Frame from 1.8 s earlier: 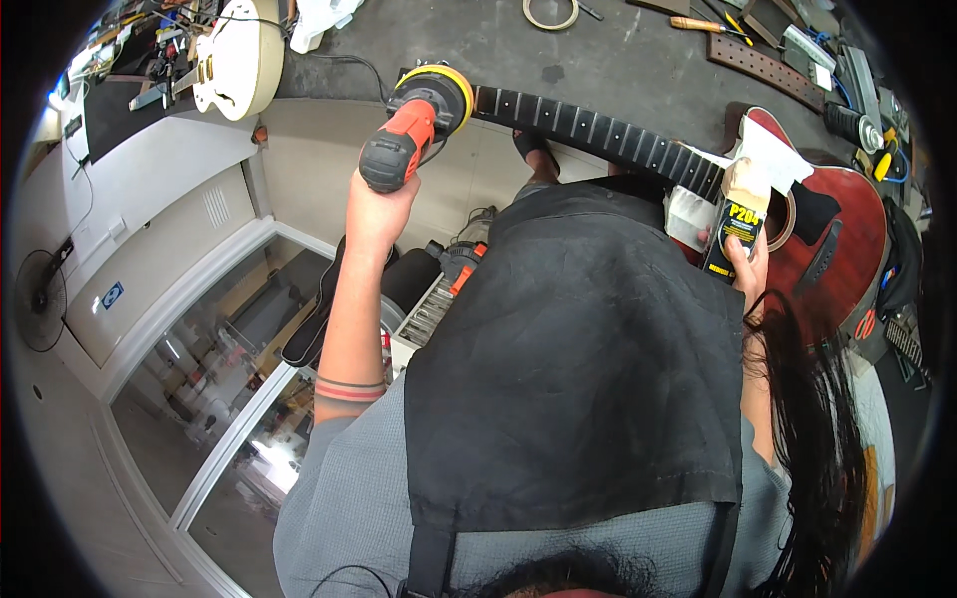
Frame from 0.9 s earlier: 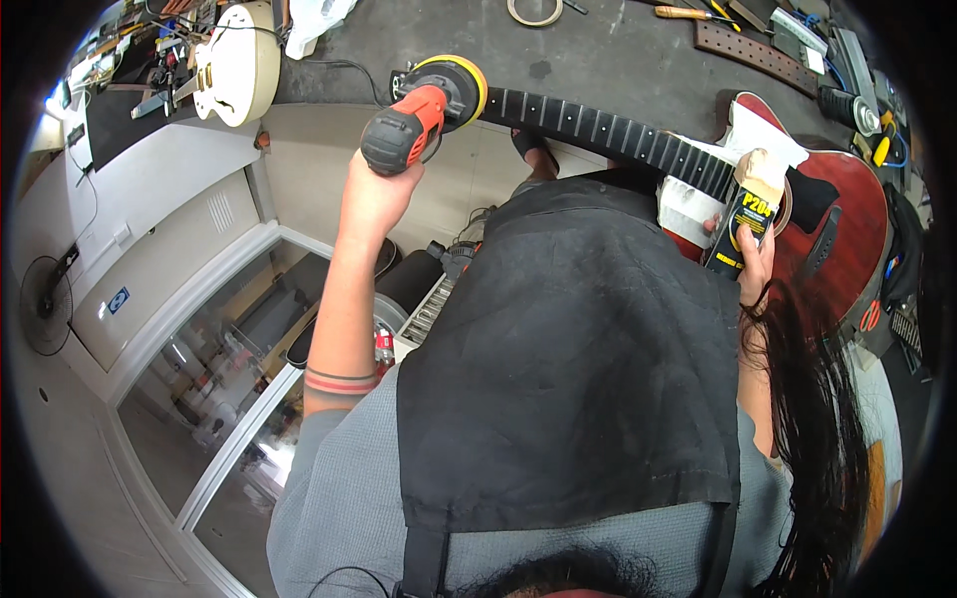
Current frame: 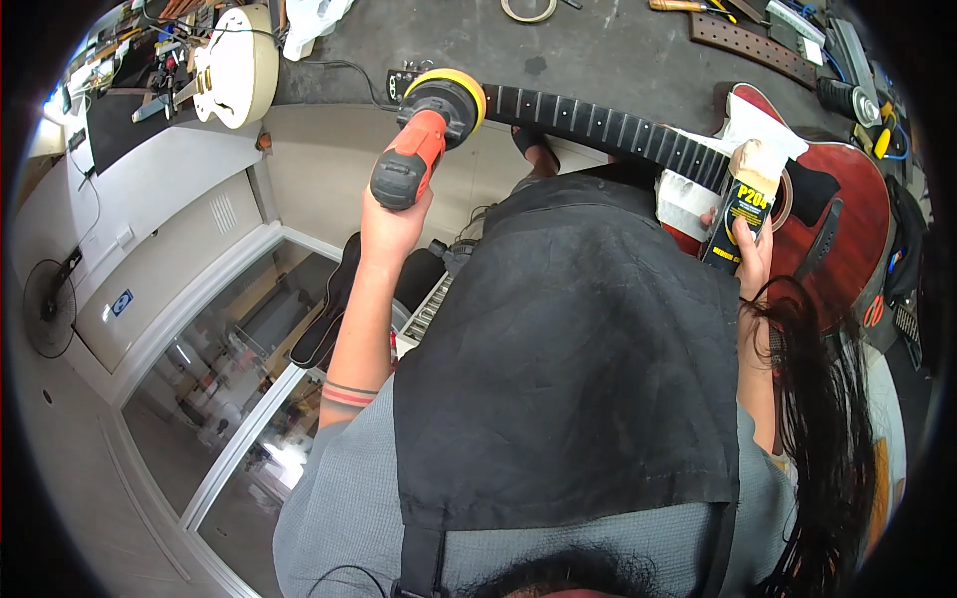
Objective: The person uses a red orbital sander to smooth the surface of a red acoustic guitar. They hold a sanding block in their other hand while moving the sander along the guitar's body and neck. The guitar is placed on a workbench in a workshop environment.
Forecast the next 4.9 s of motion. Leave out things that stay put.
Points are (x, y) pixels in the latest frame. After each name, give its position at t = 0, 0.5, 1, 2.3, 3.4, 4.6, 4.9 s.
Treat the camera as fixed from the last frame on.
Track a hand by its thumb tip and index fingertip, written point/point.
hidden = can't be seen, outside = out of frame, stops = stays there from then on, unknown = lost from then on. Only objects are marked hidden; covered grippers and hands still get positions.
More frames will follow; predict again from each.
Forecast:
red orbital sander with yellow pad: (425, 135) (433, 113) (439, 99) (474, 134) (487, 114) (519, 109) (527, 105)
left hand: (426, 185)/(415, 148) (424, 165)/(420, 133) (427, 153)/(420, 134) (464, 185)/(452, 142) (474, 173)/(465, 136) (497, 168)/(488, 144) (506, 164)/(497, 141)

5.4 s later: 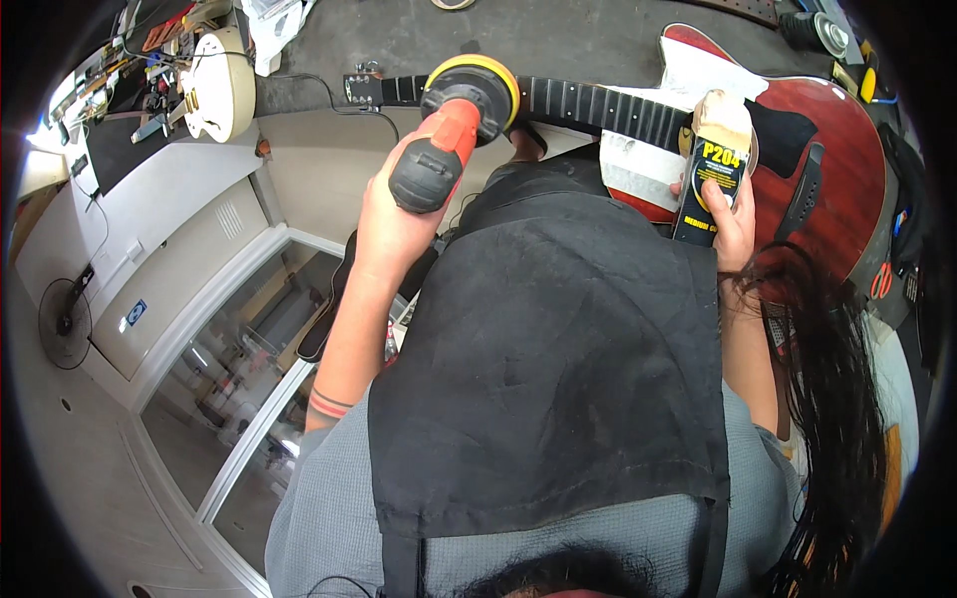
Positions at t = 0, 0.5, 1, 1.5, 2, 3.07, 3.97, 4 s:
red orbital sander with yellow pad: (453, 129) (466, 146) (470, 120) (464, 92) (479, 98) (491, 114) (343, 153) (343, 158)
left hand: (450, 175)/(430, 135) (469, 197)/(439, 145) (465, 172)/(445, 127) (447, 153)/(440, 111) (462, 154)/(452, 108) (488, 167)/(469, 118) (362, 201)/(340, 173) (362, 206)/(342, 180)

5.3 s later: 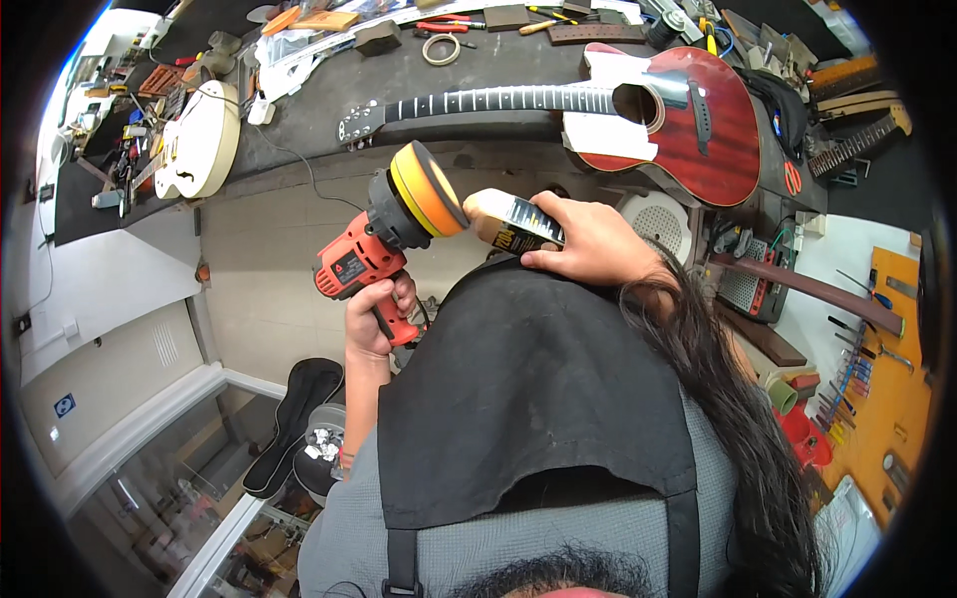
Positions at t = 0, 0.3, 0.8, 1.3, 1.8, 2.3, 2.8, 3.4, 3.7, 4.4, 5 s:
red orbital sander with yellow pad: (383, 235) (421, 177) (470, 117) (474, 96) (473, 92) (475, 105) (491, 120) (487, 95) (488, 89) (477, 129) (490, 120)
P204 polishing compound block in black wrapper: (517, 224) (593, 157) (665, 142) (657, 140) (658, 141) (659, 140) (657, 138) (656, 139) (656, 140) (644, 131) (613, 143)
left hand: (387, 283)/(399, 261) (431, 218)/(424, 206) (479, 149)/(453, 128) (473, 122)/(458, 117) (472, 122)/(455, 113) (477, 134)/(461, 120) (496, 149)/(468, 118) (488, 122)/(471, 112) (490, 117)/(469, 99) (488, 164)/(471, 153) (503, 153)/(499, 156)
right hand: (531, 260)/(537, 211) (604, 182)/(603, 144) (662, 135)/(653, 125) (660, 140)/(651, 132) (659, 142)/(652, 135) (660, 142)/(652, 135) (660, 141)/(652, 134) (660, 142)/(651, 134) (660, 142)/(651, 134) (648, 133)/(635, 124) (618, 149)/(596, 133)

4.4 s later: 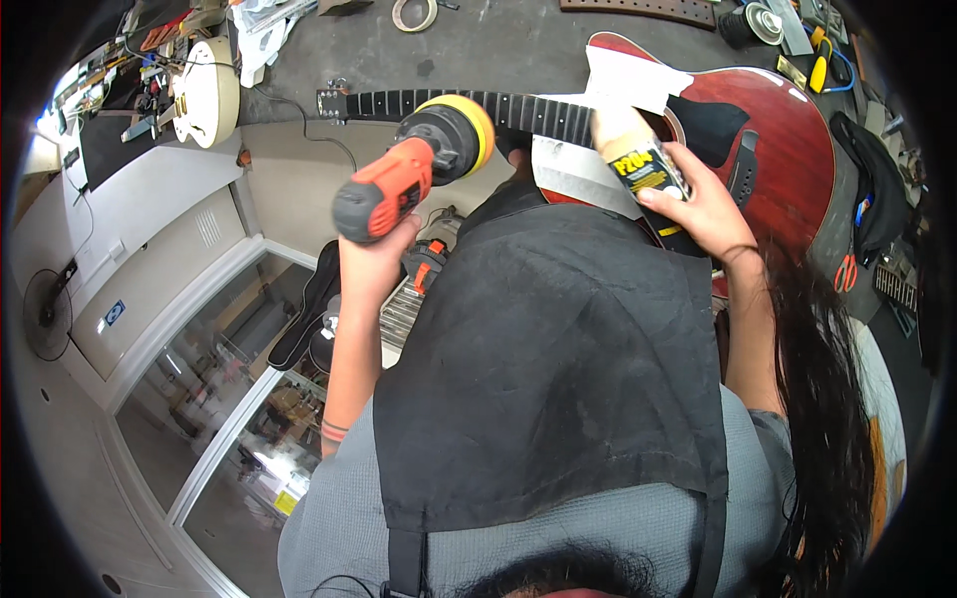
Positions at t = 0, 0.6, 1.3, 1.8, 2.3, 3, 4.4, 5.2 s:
red orbital sander with yellow pad: (413, 164) (414, 171) (445, 126) (448, 110) (452, 137) (464, 108) (475, 124) (488, 131)
P204 polishing compound block in black wrapper: (646, 178) (586, 192) (638, 191) stops
left hand: (412, 216)/(403, 195) (411, 229)/(421, 213) (437, 175)/(423, 145) (435, 163)/(416, 113) (450, 182)/(421, 132) (447, 156)/(434, 120) (472, 170)/(449, 116) (481, 182)/(454, 119)
right hand: (639, 194)/(648, 154) (575, 217)/(581, 160) (629, 210)/(634, 172) (639, 219)/(643, 179) stops

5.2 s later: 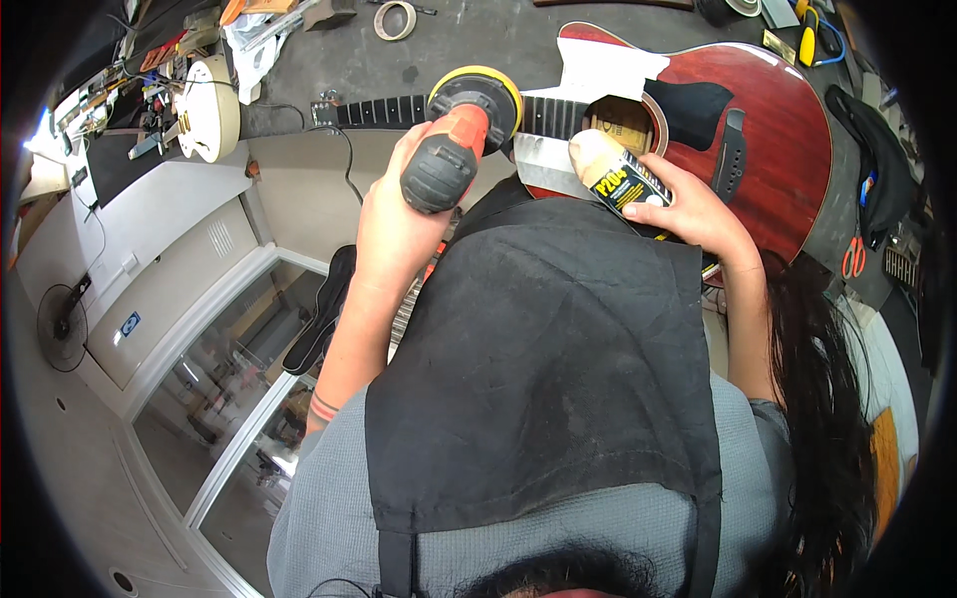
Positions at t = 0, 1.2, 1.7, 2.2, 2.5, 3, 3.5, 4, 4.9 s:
red orbital sander with yellow pad: (462, 133) (460, 117) (462, 156) (406, 173) (416, 179) (453, 139) (465, 124) (468, 131) (474, 126)
P204 polishing compound block in black wrapper: (627, 184) (626, 184) (624, 182) (581, 188) (585, 191) (621, 187) (633, 190) stops
left hand: (459, 184)/(428, 125) (452, 169)/(434, 120) (455, 200)/(431, 153) (414, 234)/(411, 220) (421, 239)/(421, 227) (444, 191)/(433, 158) (457, 172)/(440, 129) (464, 179)/(442, 129) (470, 177)/(447, 118)
right hand: (626, 211)/(627, 171) (625, 211)/(626, 172) (622, 210)/(626, 170) (575, 213)/(575, 162) (574, 215)/(574, 167) (616, 206)/(610, 160) (630, 210)/(625, 167) stops

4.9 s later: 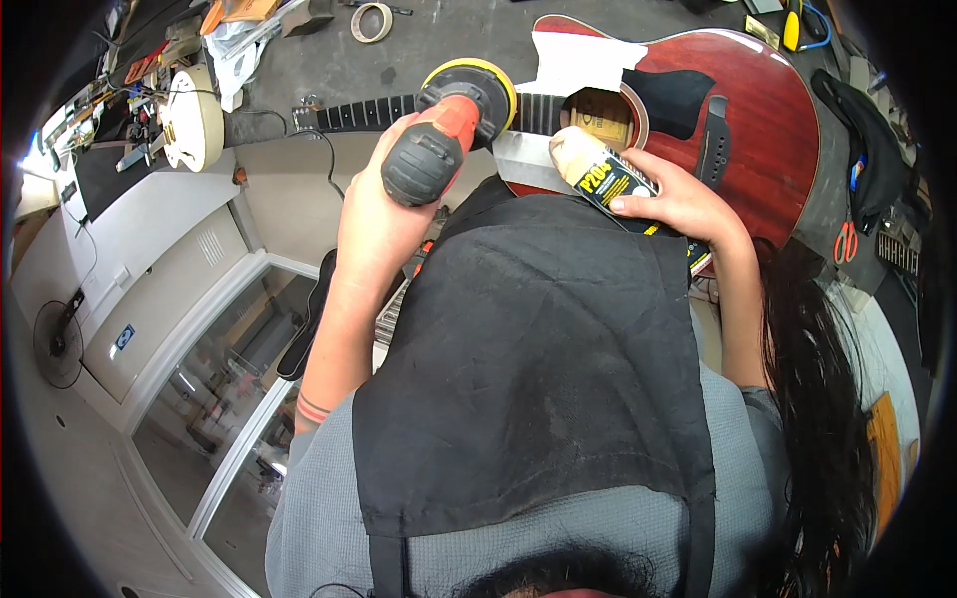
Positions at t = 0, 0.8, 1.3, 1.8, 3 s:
red orbital sander with yellow pad: (450, 126) (454, 122) (465, 163) (466, 144) (475, 163)
left hand: (447, 177)/(422, 119) (444, 172)/(426, 113) (452, 214)/(430, 147) (460, 196)/(431, 131) (461, 213)/(443, 145)

